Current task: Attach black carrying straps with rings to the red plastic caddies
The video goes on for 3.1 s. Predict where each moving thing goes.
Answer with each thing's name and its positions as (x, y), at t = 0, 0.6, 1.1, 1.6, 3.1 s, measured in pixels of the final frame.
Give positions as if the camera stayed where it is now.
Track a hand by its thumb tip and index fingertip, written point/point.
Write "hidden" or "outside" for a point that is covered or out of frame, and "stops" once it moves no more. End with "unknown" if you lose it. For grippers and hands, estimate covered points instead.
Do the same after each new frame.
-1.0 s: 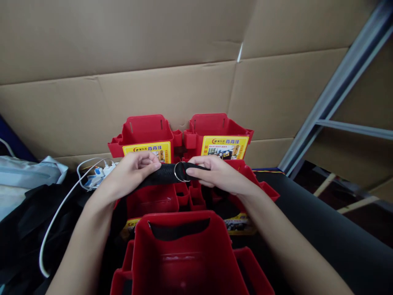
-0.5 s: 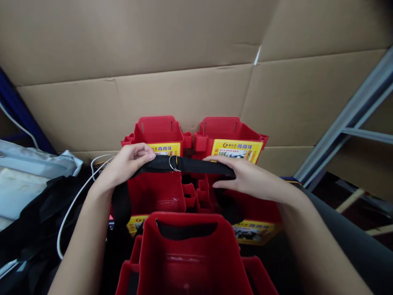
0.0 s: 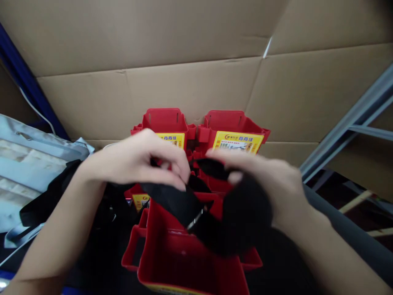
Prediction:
black strap with metal rings: (200, 220) (196, 231) (198, 237) (198, 226) (197, 228)
left hand: (182, 184)/(180, 184) (110, 218)/(111, 236) (143, 193)/(142, 188) (163, 289)/(169, 279) (115, 177)/(102, 165)
right hand: (229, 171)/(212, 158) (225, 189)/(225, 196) (212, 179)/(220, 187) (209, 257)/(222, 267) (207, 186)/(211, 194)

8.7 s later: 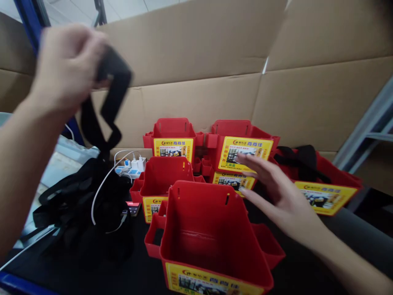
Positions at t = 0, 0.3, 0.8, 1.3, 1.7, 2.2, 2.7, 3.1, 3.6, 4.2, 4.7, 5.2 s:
red plastic caddy with yellow label: (209, 242) (209, 242) (209, 242) (209, 242) (209, 242) (209, 242) (206, 235) (203, 235) (203, 236) (202, 239) (201, 237) (206, 245)
black strap with metal rings: (111, 94) (208, 131) (218, 121) (276, 137) (227, 170) (225, 172) (240, 186) (237, 186) (234, 188) (234, 185) (225, 201) hidden
left hand: (131, 47)/(130, 63) (208, 145)/(200, 126) (111, 140)/(111, 145) (224, 155)/(228, 156) (232, 178)/(232, 162) (220, 169)/(216, 169) (208, 195)/(217, 197) (208, 195)/(215, 198) (207, 194)/(215, 198) (208, 194)/(213, 197) (208, 194)/(213, 197) (238, 204)/(218, 200)
right hand: (241, 187)/(243, 154) (209, 132)/(203, 128) (334, 102)/(322, 115) (296, 137)/(290, 127) (248, 181)/(233, 154) (230, 178)/(214, 157) (232, 188)/(226, 191) (231, 189)/(225, 197) (226, 194)/(215, 196) (227, 189)/(223, 196) (229, 194)/(222, 202) (235, 195)/(228, 193)

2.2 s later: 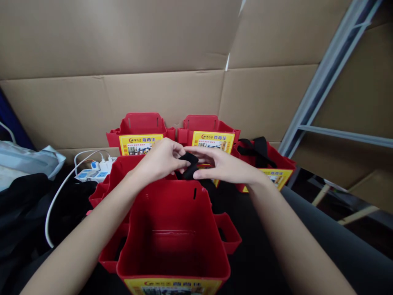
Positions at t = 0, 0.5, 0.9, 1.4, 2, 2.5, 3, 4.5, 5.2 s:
red plastic caddy with yellow label: (172, 236) (172, 234) (170, 233) (171, 234) (171, 237) (170, 235) (175, 242) (192, 236) (192, 236)
black strap with metal rings: (190, 166) (206, 178) (204, 178) (201, 180) (200, 178) (193, 195) hidden hidden (168, 181)
left hand: (187, 163)/(183, 163) (176, 191)/(185, 192) (176, 191)/(183, 193) (175, 190)/(183, 193) (176, 190)/(181, 192) (176, 190)/(182, 192) (202, 197)/(185, 195) unknown
right hand: (194, 171)/(181, 151) (199, 180)/(194, 185) (198, 182)/(194, 190) (194, 187)/(185, 191) (195, 183)/(192, 189) (196, 188)/(190, 196) (199, 188)/(195, 186) (151, 211)/(151, 145) (173, 173)/(169, 177)

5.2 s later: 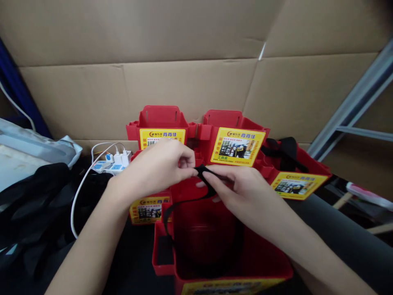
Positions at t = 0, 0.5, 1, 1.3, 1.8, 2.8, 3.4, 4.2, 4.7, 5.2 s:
black strap with metal rings: (200, 182) (184, 216) (179, 215) (195, 236) (216, 248) hidden (192, 195) (173, 179) (204, 198) (198, 152)
left hand: (192, 168)/(185, 172) (163, 180)/(170, 191) (170, 185)/(178, 189) (151, 166)/(152, 170) (183, 182)/(191, 191) unknown
right hand: (205, 173)/(199, 177) (196, 196)/(203, 205) (179, 193)/(185, 204) (207, 178)/(199, 178) (214, 179)/(202, 180) (214, 180)/(204, 180) (214, 181)/(204, 181) (213, 181)/(203, 180) (213, 166)/(203, 137) (220, 159)/(224, 162)

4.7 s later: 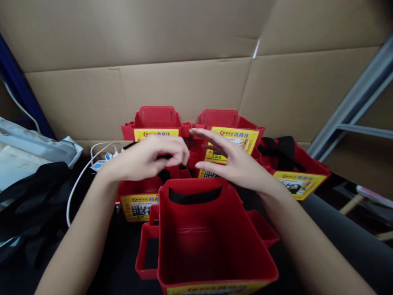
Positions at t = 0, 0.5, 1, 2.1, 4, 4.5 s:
black strap with metal rings: (187, 195) (188, 152) (201, 163) (167, 181) (175, 137) (181, 141)
left hand: (163, 159)/(164, 168) (155, 145)/(159, 149) (201, 167)/(200, 166) (144, 171)/(148, 171) (146, 93)/(152, 106) (198, 131)/(180, 130)
right hand: (199, 164)/(190, 137) (209, 158)/(214, 161) (201, 164)/(200, 164) (222, 195)/(224, 201) (233, 186)/(230, 186) (201, 141)/(191, 134)

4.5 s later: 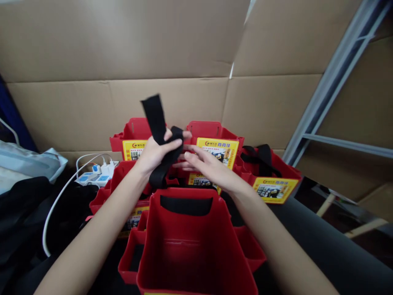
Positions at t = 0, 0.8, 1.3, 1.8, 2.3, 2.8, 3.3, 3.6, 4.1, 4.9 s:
black strap with metal rings: (167, 152) (174, 163) (185, 171) (191, 168) (181, 171) (179, 171) (179, 171) (183, 176) (188, 174) (190, 163)
left hand: (182, 142)/(166, 141) (182, 165)/(175, 156) (182, 161)/(178, 155) (183, 159)/(173, 162) (183, 157)/(182, 156) (184, 164)/(184, 159) (190, 169)/(184, 160) (190, 167)/(191, 164) (188, 177)/(184, 177) (184, 168)/(175, 169)
right hand: (185, 152)/(177, 145) (179, 167)/(175, 154) (182, 163)/(180, 153) (193, 154)/(190, 154) (188, 152)/(184, 153) (187, 161)/(188, 162) (185, 167)/(185, 162) (188, 167)/(186, 163) (189, 170)/(185, 170) (188, 168)/(188, 161)

